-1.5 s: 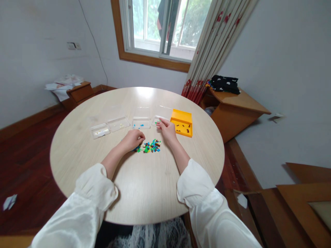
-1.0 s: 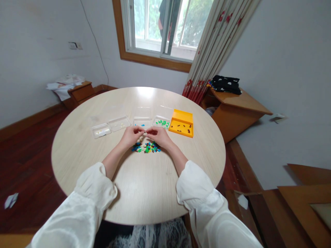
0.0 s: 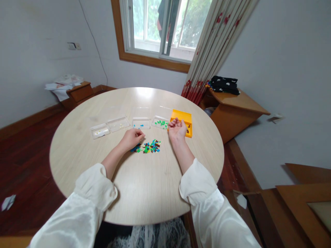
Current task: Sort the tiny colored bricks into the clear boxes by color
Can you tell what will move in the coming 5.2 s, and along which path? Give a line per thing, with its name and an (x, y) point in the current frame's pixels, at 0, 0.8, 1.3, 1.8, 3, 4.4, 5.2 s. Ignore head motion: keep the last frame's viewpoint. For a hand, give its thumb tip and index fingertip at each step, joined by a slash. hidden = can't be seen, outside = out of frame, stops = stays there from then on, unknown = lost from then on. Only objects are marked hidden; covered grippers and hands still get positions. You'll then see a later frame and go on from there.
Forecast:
tiny white brick: hidden hidden hidden (139, 140) (144, 130) hidden hidden
left hand: (144, 136)/(144, 138) (143, 138)/(141, 139) (137, 124)/(135, 122) (118, 120)/(116, 119) (144, 131)/(142, 127) (120, 121)/(117, 121) (136, 126)/(138, 127)
right hand: (182, 119)/(178, 119) (179, 117)/(174, 119) (174, 114)/(171, 120) (140, 138)/(136, 139) (144, 129)/(145, 128) (135, 144)/(129, 143) (139, 134)/(132, 131)

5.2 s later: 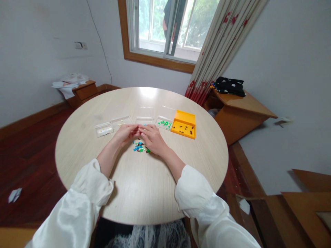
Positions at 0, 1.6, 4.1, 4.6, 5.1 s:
left hand: (139, 126)/(140, 126) (123, 119)/(120, 119) unknown
right hand: (141, 134)/(135, 131) (145, 139)/(142, 141) (145, 142)/(144, 143) (145, 146)/(145, 146) (147, 146)/(145, 146)

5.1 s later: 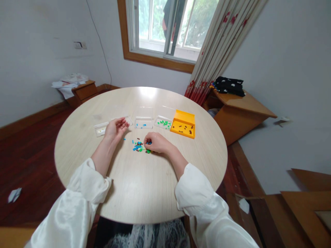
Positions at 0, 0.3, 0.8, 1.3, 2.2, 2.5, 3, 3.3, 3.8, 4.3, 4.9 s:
small white brick piece: (145, 144) (144, 141) (146, 132) (146, 132) (145, 133) (145, 133) (145, 133) (145, 132) (145, 133) (153, 129) (145, 131)
right hand: (146, 145)/(144, 146) (146, 140)/(144, 142) (147, 131)/(146, 131) (146, 131)/(145, 129) (147, 129)/(144, 129) (146, 129)/(144, 130) (145, 130)/(144, 129) (146, 130)/(144, 129) (145, 131)/(146, 131) (151, 125)/(151, 122) (144, 131)/(146, 131)

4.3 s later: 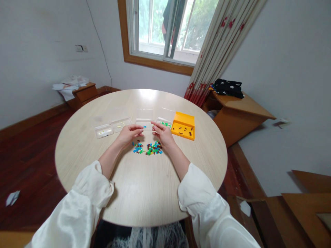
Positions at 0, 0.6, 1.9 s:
small white brick piece: (153, 131) (145, 133) hidden
left hand: (145, 131)/(143, 129) (145, 130)/(142, 131) (123, 121)/(123, 121)
right hand: (152, 126)/(151, 123) (144, 133)/(146, 132) (141, 144)/(136, 144)

